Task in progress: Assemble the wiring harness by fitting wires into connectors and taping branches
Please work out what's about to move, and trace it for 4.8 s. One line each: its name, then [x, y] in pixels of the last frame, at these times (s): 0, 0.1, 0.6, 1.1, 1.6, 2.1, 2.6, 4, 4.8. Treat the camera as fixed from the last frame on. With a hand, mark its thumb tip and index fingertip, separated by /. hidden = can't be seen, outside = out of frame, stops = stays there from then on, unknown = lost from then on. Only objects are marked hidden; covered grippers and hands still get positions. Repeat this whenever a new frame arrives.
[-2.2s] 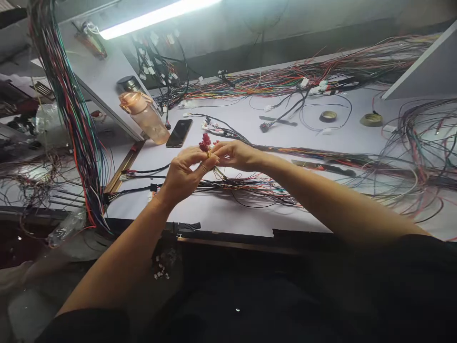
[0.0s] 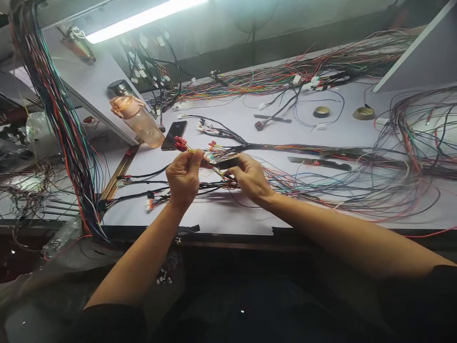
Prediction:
black tape roll: [228, 164] [226, 165] [210, 176] [216, 176] [226, 171] [226, 172] [221, 166] [230, 175] hidden
left hand: [201, 152]/[204, 156] [205, 156]/[208, 159] [214, 155]/[215, 158] [199, 145]/[202, 152] [214, 166]/[212, 166] [213, 166]/[214, 166] [216, 168]/[216, 168] [221, 173]/[218, 173] [221, 176]/[218, 175]
right hand: [227, 165]/[225, 165] [224, 167]/[222, 170] [223, 171]/[219, 168] [219, 169]/[213, 165] [225, 172]/[221, 168] [227, 178]/[224, 161] [218, 163]/[212, 163] [229, 176]/[226, 170] [228, 179]/[230, 183]

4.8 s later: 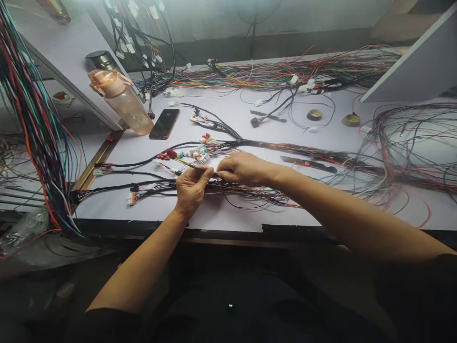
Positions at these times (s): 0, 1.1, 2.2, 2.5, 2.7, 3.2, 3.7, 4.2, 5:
wiring harness with red connectors and yellow wires: [223, 188] [220, 179] [225, 184] [214, 187] [211, 188] [208, 188] [206, 190] [210, 189] [212, 192]
left hand: [215, 170]/[212, 169] [209, 174]/[210, 174] [212, 174]/[213, 174] [201, 169]/[206, 171] [199, 172]/[202, 171] [193, 174]/[196, 175] [190, 179]/[192, 185] [199, 188]/[202, 193] [206, 191]/[206, 189]
right hand: [222, 174]/[223, 178] [213, 170]/[216, 169] [231, 145]/[231, 142] [212, 182]/[215, 183] [213, 179]/[217, 186] [209, 186]/[214, 191] [214, 176]/[210, 183] [212, 179]/[219, 181] [210, 183]/[214, 185]

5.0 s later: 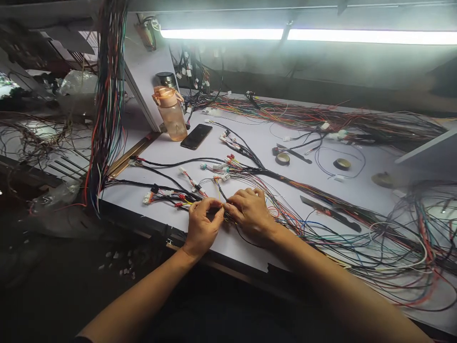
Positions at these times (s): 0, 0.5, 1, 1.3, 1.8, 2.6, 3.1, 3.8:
wiring harness with red connectors and yellow wires: [226, 212] [228, 209] [226, 226] [224, 228] [226, 226] [227, 223] [221, 218] [227, 212]
black-taped branched wiring harness: [270, 173] [270, 173] [270, 173] [273, 175] [276, 163] [281, 164] stops
left hand: [222, 210]/[221, 207] [228, 201]/[230, 200] [218, 226]/[222, 221] [218, 229]/[220, 224] [217, 227]/[220, 220] [220, 224]/[223, 218] [217, 208]/[219, 206] [213, 216]/[214, 206]
right hand: [226, 203]/[229, 206] [231, 205]/[230, 207] [232, 189]/[232, 187] [239, 174]/[235, 177] [260, 167]/[259, 169] [228, 206]/[225, 207] [225, 224]/[225, 207] [246, 230]/[240, 219]

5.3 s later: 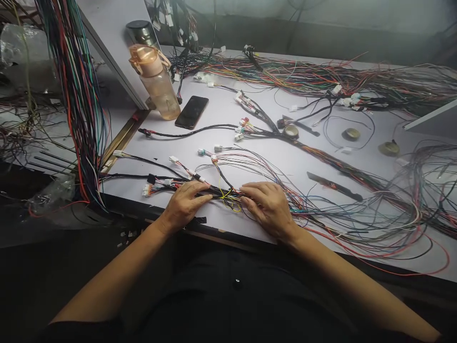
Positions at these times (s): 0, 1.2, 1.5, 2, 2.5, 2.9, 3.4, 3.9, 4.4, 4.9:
wiring harness with red connectors and yellow wires: [228, 196] [230, 201] [230, 205] [234, 204] [238, 206] [241, 203] [239, 202] [241, 202] [239, 202] [240, 205]
left hand: [204, 200]/[215, 198] [209, 210]/[218, 207] [208, 217]/[216, 215] [230, 208]/[229, 209] [231, 217]/[235, 217] [232, 216]/[238, 216] [232, 211]/[236, 197] [232, 210]/[238, 207] [232, 208]/[238, 206] [225, 204]/[230, 201]
right hand: [241, 199]/[239, 191] [237, 215]/[237, 207] [234, 216]/[233, 216] [245, 215]/[241, 206] [245, 214]/[244, 200] [243, 202]/[240, 190] [242, 199]/[240, 198] [244, 191]/[241, 195] [240, 207]/[244, 203] [249, 214]/[250, 216]

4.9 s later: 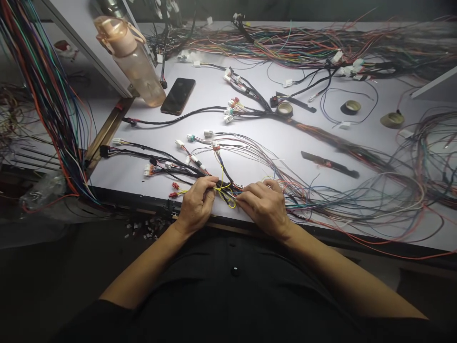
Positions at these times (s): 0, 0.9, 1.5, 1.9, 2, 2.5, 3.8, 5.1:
wiring harness with red connectors and yellow wires: [228, 190] [226, 187] [233, 175] [239, 173] [240, 173] [228, 175] [226, 182] [228, 185]
left hand: [213, 190]/[218, 186] [215, 170]/[219, 172] [214, 176]/[219, 173] [207, 179]/[216, 176] [207, 178]/[215, 175] [211, 172]/[217, 173] [214, 186]/[211, 183] [222, 194]/[218, 191]
right hand: [238, 197]/[240, 200] [220, 195]/[228, 198] [230, 163]/[227, 175] [245, 163]/[235, 159] [248, 166]/[238, 164] [231, 181]/[222, 184] [241, 190]/[236, 187] [241, 188]/[237, 186]

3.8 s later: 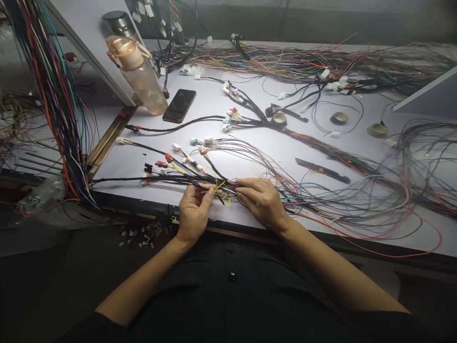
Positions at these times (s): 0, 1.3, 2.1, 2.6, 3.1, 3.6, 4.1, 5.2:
left hand: [214, 190]/[211, 188] [221, 198]/[218, 196] [221, 201]/[218, 198] [222, 202]/[220, 198] [218, 199]/[217, 196] [221, 205]/[220, 202] [212, 189]/[207, 188] [222, 200]/[219, 198]
right hand: [239, 195]/[235, 192] [240, 193]/[235, 191] [233, 194]/[231, 190] [227, 196]/[226, 197] [240, 215]/[236, 215] [249, 209]/[243, 206] [244, 201]/[240, 197] [234, 187]/[228, 182]

